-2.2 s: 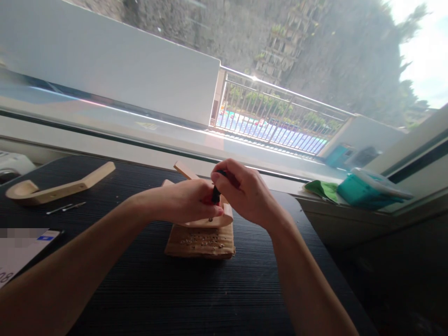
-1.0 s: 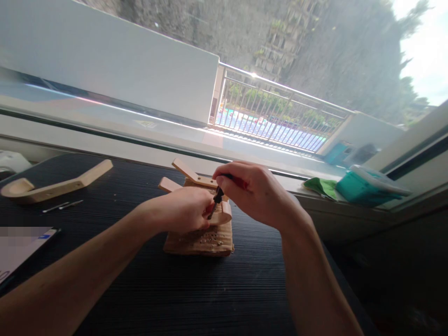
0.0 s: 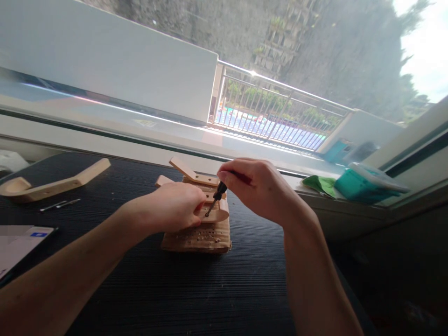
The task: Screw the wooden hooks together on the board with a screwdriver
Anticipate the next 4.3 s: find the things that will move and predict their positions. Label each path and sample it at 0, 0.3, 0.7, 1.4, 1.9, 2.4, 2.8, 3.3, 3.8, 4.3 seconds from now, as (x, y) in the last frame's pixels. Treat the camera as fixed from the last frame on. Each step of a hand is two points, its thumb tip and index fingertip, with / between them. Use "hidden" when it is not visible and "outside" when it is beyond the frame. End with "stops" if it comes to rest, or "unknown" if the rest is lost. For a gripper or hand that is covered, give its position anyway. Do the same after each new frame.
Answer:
right hand: (224, 176)/(218, 185) (224, 176)/(214, 174) (216, 179)/(210, 185) (219, 179)/(212, 184) (216, 179)/(214, 178) (219, 178)/(213, 182) (219, 179)/(214, 180) (219, 177)/(217, 183) (219, 182)/(211, 182) (213, 180)/(213, 186)

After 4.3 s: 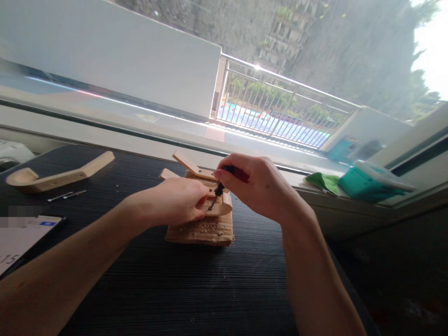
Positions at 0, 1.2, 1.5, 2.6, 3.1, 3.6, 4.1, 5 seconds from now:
left hand: (205, 209)/(200, 213) (206, 208)/(199, 212) (208, 208)/(197, 213) (215, 203)/(202, 206) (225, 204)/(203, 204) (223, 202)/(212, 204) (226, 202)/(209, 204) (224, 197)/(210, 201)
right hand: (218, 173)/(218, 179) (217, 178)/(211, 180) (216, 179)/(207, 180) (222, 172)/(211, 186) (222, 171)/(214, 181) stops

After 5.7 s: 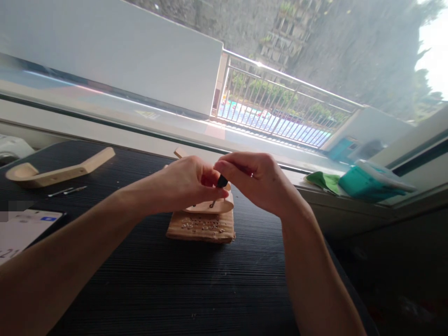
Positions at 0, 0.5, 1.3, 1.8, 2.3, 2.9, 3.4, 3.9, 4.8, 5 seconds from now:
left hand: (228, 194)/(210, 199) (226, 192)/(211, 201) (229, 193)/(217, 195) (228, 190)/(216, 195) (203, 212)/(199, 214) (213, 208)/(205, 213) stops
right hand: (219, 165)/(218, 179) (218, 166)/(218, 179) (225, 168)/(220, 174) (221, 167)/(219, 176) (229, 159)/(227, 175) (221, 170)/(220, 176) (223, 170)/(217, 169) (222, 174)/(221, 174) (221, 169)/(216, 167) (220, 172)/(213, 169)

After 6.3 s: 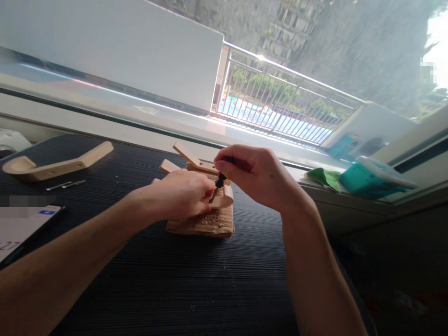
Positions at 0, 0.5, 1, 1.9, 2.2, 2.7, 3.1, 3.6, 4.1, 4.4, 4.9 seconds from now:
right hand: (219, 165)/(216, 170) (223, 164)/(212, 163) (214, 171)/(214, 175) (210, 166)/(210, 173) (210, 167)/(211, 175) (209, 174)/(209, 179) (221, 158)/(216, 165) (219, 157)/(219, 168) (217, 161)/(214, 170) (215, 164)/(216, 172) (226, 162)/(212, 167)

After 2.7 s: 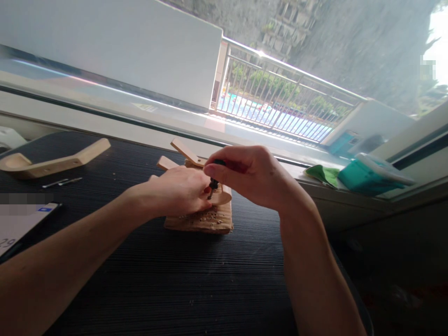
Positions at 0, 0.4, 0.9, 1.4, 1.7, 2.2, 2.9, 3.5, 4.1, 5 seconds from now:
red and black screwdriver: (214, 179) (220, 172) (219, 172) (218, 174) (217, 175) (219, 172) (215, 176) (217, 174) stops
left hand: (216, 200)/(207, 197) (216, 201)/(204, 204) (214, 200)/(202, 204) (214, 201)/(197, 204) (215, 201)/(198, 203) stops
right hand: (206, 169)/(206, 175) (218, 153)/(213, 161) (216, 153)/(217, 164) (214, 157)/(212, 165) (212, 159)/(213, 168) (223, 158)/(209, 163) (209, 160)/(211, 169) (214, 162)/(208, 168) (214, 160)/(209, 165) (217, 156)/(213, 162)

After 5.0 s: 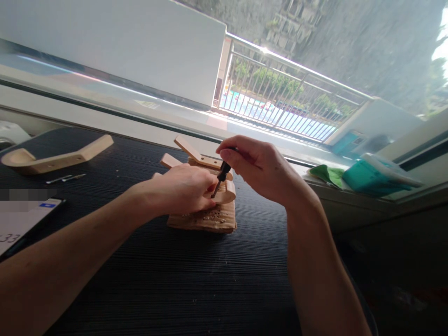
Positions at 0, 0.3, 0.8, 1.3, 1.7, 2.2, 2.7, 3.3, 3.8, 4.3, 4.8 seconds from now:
right hand: (224, 154)/(218, 160) (218, 158)/(219, 167) (232, 149)/(222, 154) (230, 153)/(224, 157) (229, 150)/(220, 161) (228, 153)/(220, 157) (220, 156)/(217, 164) (226, 155)/(214, 164) (218, 158)/(217, 167) (231, 153)/(218, 161) (233, 154)/(215, 156)

